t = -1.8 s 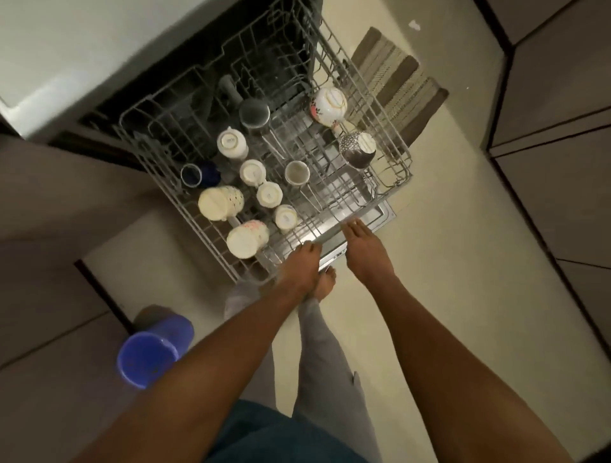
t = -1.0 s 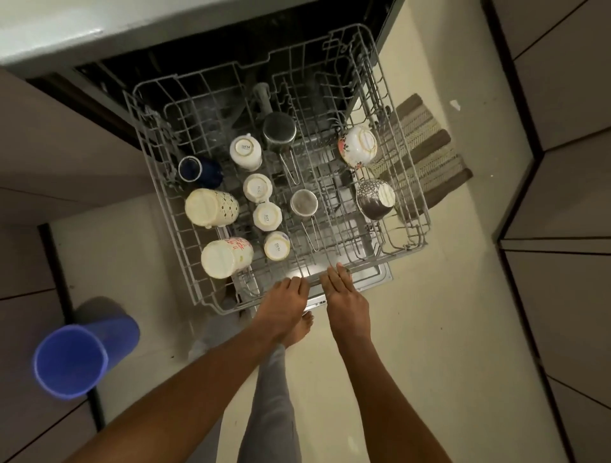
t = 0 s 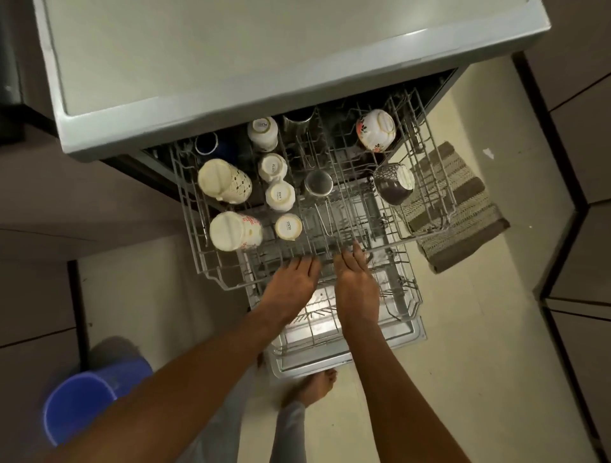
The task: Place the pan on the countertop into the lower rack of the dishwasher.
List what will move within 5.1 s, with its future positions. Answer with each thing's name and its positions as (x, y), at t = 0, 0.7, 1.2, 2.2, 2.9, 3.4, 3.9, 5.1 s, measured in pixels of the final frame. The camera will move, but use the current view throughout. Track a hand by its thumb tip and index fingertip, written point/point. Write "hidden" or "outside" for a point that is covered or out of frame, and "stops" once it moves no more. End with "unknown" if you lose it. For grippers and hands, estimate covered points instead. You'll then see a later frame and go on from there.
upper dishwasher rack with cups: (310, 158) (299, 117) (298, 117) (296, 128) (290, 131) (290, 131) (290, 131) hidden
left hand: (299, 296)/(310, 267) (290, 213)/(298, 183) (298, 223)/(287, 182) (306, 201)/(284, 157) (279, 253)/(256, 214) (131, 365)/(111, 306) outside outside
right hand: (344, 285)/(338, 253) (322, 221)/(321, 190) (315, 184)/(310, 166) (311, 159)/(304, 121) (338, 247)/(343, 207) (289, 330)/(304, 266) outside outside

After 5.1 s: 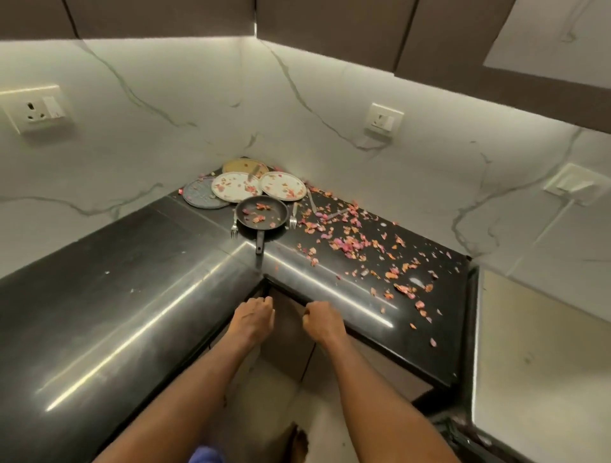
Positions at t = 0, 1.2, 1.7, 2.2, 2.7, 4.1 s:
black frying pan: (262, 214) (262, 205) (262, 204) (274, 187) (275, 187) (360, 231)
left hand: (272, 308)/(267, 307) (263, 242)/(267, 249) (265, 241)/(270, 246) (280, 229)/(285, 232) (268, 256)/(266, 253) (303, 258)/(304, 257)
right hand: (308, 316)/(306, 318) (290, 248)/(284, 249) (276, 229)/(273, 236) (269, 219)/(266, 224) (283, 221)/(285, 223) (348, 268)/(345, 278)

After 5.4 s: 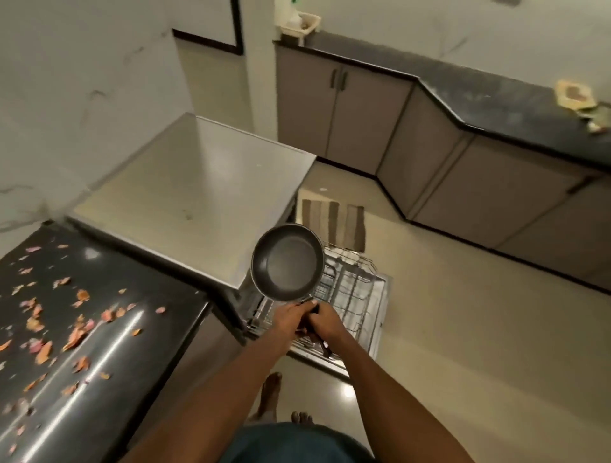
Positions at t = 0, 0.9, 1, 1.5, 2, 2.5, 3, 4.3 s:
black frying pan: (287, 263) (368, 254) (370, 252) (371, 264) (359, 270) (356, 273) (352, 280) (364, 259)
left hand: (318, 305)/(314, 309) (365, 295)/(365, 295) (367, 296)/(369, 293) (367, 302)/(363, 300) (352, 300)/(352, 301) (345, 302)/(346, 302) (341, 308)/(341, 307) (344, 284)/(345, 287)
right hand: (309, 320)/(302, 323) (346, 317)/(344, 316) (351, 312)/(349, 311) (355, 309)/(353, 311) (347, 303)/(347, 305) (341, 306)/(340, 309) (341, 311)/(337, 310) (364, 288)/(360, 284)

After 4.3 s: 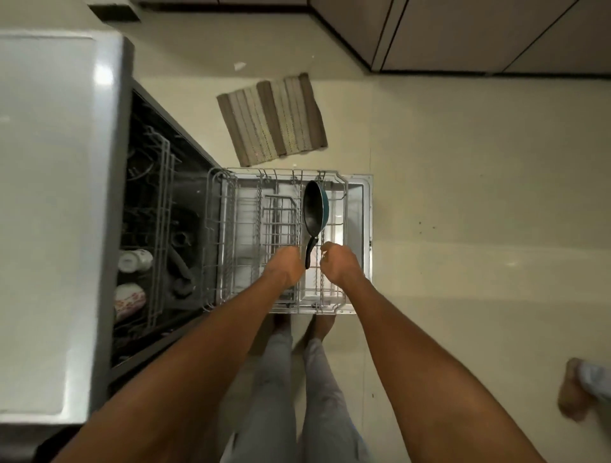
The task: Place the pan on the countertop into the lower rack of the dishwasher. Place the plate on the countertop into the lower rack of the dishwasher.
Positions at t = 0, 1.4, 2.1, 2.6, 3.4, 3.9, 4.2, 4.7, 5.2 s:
left hand: (296, 264)/(300, 265) outside outside outside outside outside outside outside outside
right hand: (327, 259)/(321, 248) outside outside outside outside outside outside outside outside

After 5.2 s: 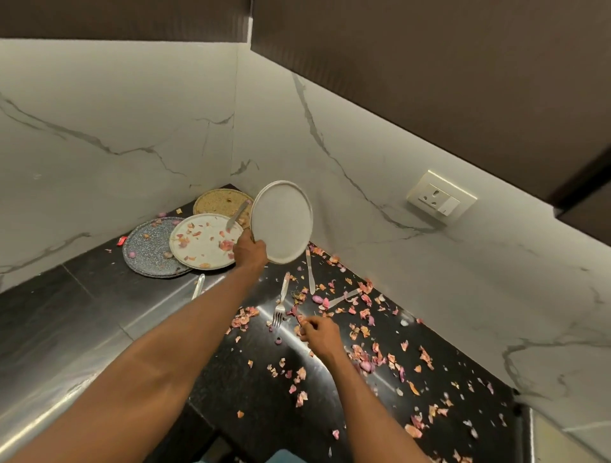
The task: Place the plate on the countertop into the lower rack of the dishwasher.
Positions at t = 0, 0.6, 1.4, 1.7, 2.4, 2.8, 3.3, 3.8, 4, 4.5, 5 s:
small white plate: (282, 221) (366, 345) outside outside outside outside outside outside outside outside outside
left hand: (259, 246)/(258, 235) (337, 368)/(336, 349) outside outside outside outside outside outside outside outside outside
right hand: (305, 325)/(299, 334) (374, 389)/(372, 390) outside outside outside outside outside outside outside outside outside

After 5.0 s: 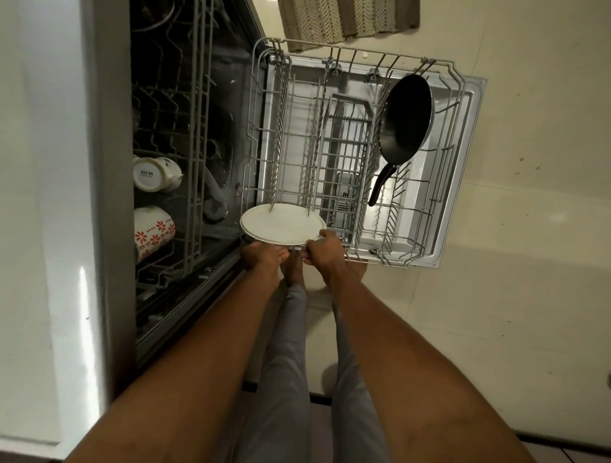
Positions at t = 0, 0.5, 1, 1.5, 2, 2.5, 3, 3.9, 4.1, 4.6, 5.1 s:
left hand: (271, 255)/(274, 247) (275, 263)/(274, 250) (244, 352)/(262, 360) outside outside outside outside outside outside outside outside
right hand: (308, 246)/(318, 238) (338, 276)/(332, 268) (366, 327)/(351, 343) outside outside outside outside outside outside outside outside

